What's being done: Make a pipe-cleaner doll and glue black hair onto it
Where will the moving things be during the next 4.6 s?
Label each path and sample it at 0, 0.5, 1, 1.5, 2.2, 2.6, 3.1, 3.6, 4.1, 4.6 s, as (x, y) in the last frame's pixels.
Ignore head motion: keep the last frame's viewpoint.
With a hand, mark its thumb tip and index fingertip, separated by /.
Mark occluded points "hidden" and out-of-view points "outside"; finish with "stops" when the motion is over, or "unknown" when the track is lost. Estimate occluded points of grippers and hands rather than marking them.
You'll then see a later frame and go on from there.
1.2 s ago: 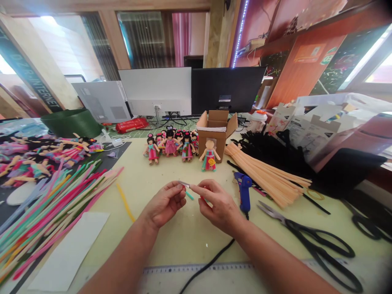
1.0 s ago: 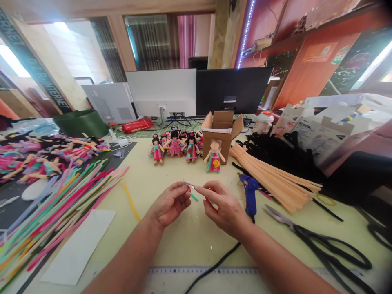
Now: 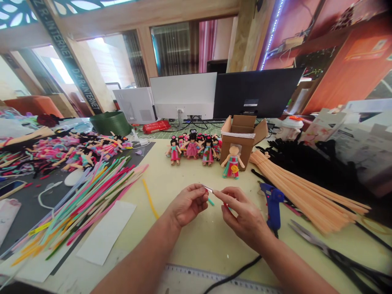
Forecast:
red-handled scissors: (216, 194) (216, 195) (216, 193) (216, 193) (217, 194) (216, 195) (216, 194) (217, 195) (215, 195) (222, 202)

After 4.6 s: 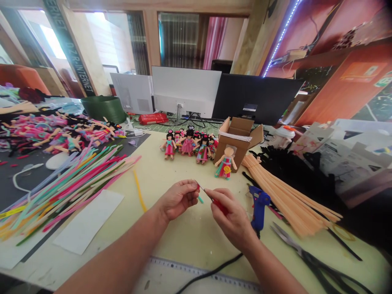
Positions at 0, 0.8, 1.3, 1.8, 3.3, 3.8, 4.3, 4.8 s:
red-handled scissors: (213, 199) (229, 195) (233, 195) (241, 207) stops
small pink-red pipe-cleaner coil: (198, 187) (196, 186) (199, 189) (204, 194) (218, 191) (219, 196) (216, 197) hidden
left hand: (198, 186)/(197, 187) (196, 186)/(195, 182) (200, 187)/(195, 183) (207, 195)/(203, 181) (206, 196)/(207, 191) (219, 196)/(217, 195) (212, 200)/(218, 201) (212, 203)/(216, 200)
right hand: (215, 204)/(205, 191) (227, 195)/(223, 188) (226, 197)/(225, 199) (207, 196)/(204, 198) (217, 191)/(219, 196) (220, 193)/(218, 198) (268, 206)/(271, 206) (257, 202)/(257, 202)

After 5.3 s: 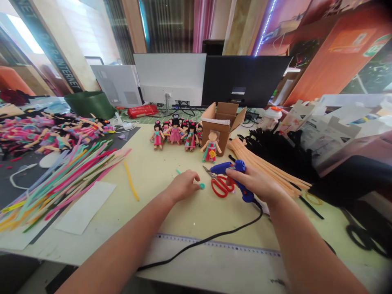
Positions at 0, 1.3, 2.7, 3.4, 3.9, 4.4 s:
blue hot glue gun: (236, 173) (229, 181) (231, 181) (242, 177) stops
left hand: (199, 187)/(199, 183) (201, 188)/(202, 186) (201, 188)/(202, 187) (196, 169)/(201, 173) (199, 167)/(207, 170) (199, 175)/(202, 175)
right hand: (226, 172)/(228, 183) (220, 181)/(228, 191) (222, 182)/(231, 192) (234, 172)/(242, 160) (203, 175)/(199, 173) (205, 172)/(206, 173)

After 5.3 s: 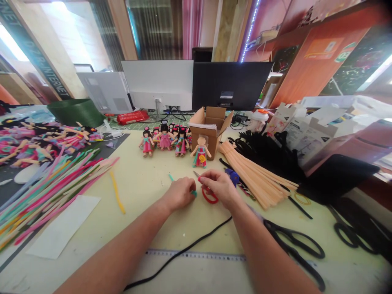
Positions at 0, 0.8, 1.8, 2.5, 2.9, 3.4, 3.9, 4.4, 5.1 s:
small pink-red pipe-cleaner coil: (200, 179) (196, 190) (197, 186) (190, 179) stops
small teal pipe-cleaner coil: (194, 194) (194, 192) (193, 189) (190, 176) stops
left hand: (190, 194)/(193, 192) (190, 195)/(197, 185) (189, 187)/(191, 180) (188, 178)/(191, 174) (188, 179)/(192, 174) (190, 180)/(194, 175) (193, 180)/(194, 175) (193, 178)/(193, 173) (193, 178)/(192, 178)
right hand: (199, 177)/(201, 179) (196, 190)/(196, 190) (197, 185)/(199, 186) (190, 177)/(193, 180) stops

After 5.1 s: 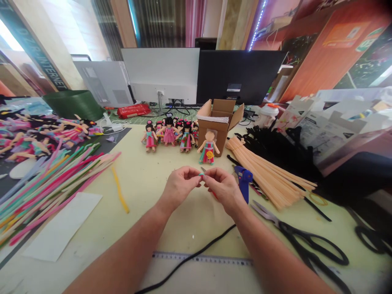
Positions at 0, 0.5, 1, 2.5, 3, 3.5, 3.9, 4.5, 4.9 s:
small pink-red pipe-cleaner coil: (202, 177) (203, 176) (202, 181) (203, 180) (202, 195) stops
small teal pipe-cleaner coil: (202, 174) (203, 173) (202, 179) (202, 179) (202, 196) stops
blue hot glue gun: (244, 181) (244, 181) (244, 181) (244, 181) (244, 181) (244, 181) (241, 180) (255, 164) (218, 173)
hairless pipe-cleaner doll: (209, 148) (209, 148) (209, 148) (209, 148) (209, 148) (209, 148) (209, 147) (191, 142) (179, 159)
left hand: (204, 177)/(202, 177) (203, 177)/(202, 176) (203, 179)/(201, 180) (197, 175)/(197, 176) (196, 173)/(196, 173) (206, 154)/(200, 145) (213, 153)/(211, 147) (196, 146)/(191, 140) (181, 158)/(181, 149)
right hand: (202, 176)/(204, 178) (202, 177)/(206, 174) (202, 179)/(205, 172) (203, 179)/(205, 172) (207, 190)/(203, 187) (261, 170)/(267, 165) (232, 179)/(239, 177) (244, 170)/(238, 164) (208, 171)/(205, 174)

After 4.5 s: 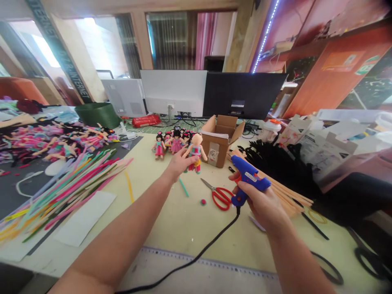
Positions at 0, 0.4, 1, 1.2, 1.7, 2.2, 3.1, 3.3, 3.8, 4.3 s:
blue hot glue gun: (247, 176) (216, 182) (209, 187) stops
hairless pipe-cleaner doll: (195, 154) (183, 168) (185, 171) stops
left hand: (199, 157)/(195, 152) (186, 167)/(187, 160) (188, 175)/(190, 170) (189, 174)/(190, 169) (188, 172)/(190, 166) (190, 174)/(192, 167) stops
right hand: (239, 181)/(235, 176) (208, 180)/(206, 182) (200, 188)/(205, 194) (200, 188)/(206, 194) (201, 187)/(205, 192) (200, 188)/(206, 194) (201, 187)/(206, 193) (201, 187)/(206, 193) (201, 187)/(205, 191) (200, 187)/(206, 195)

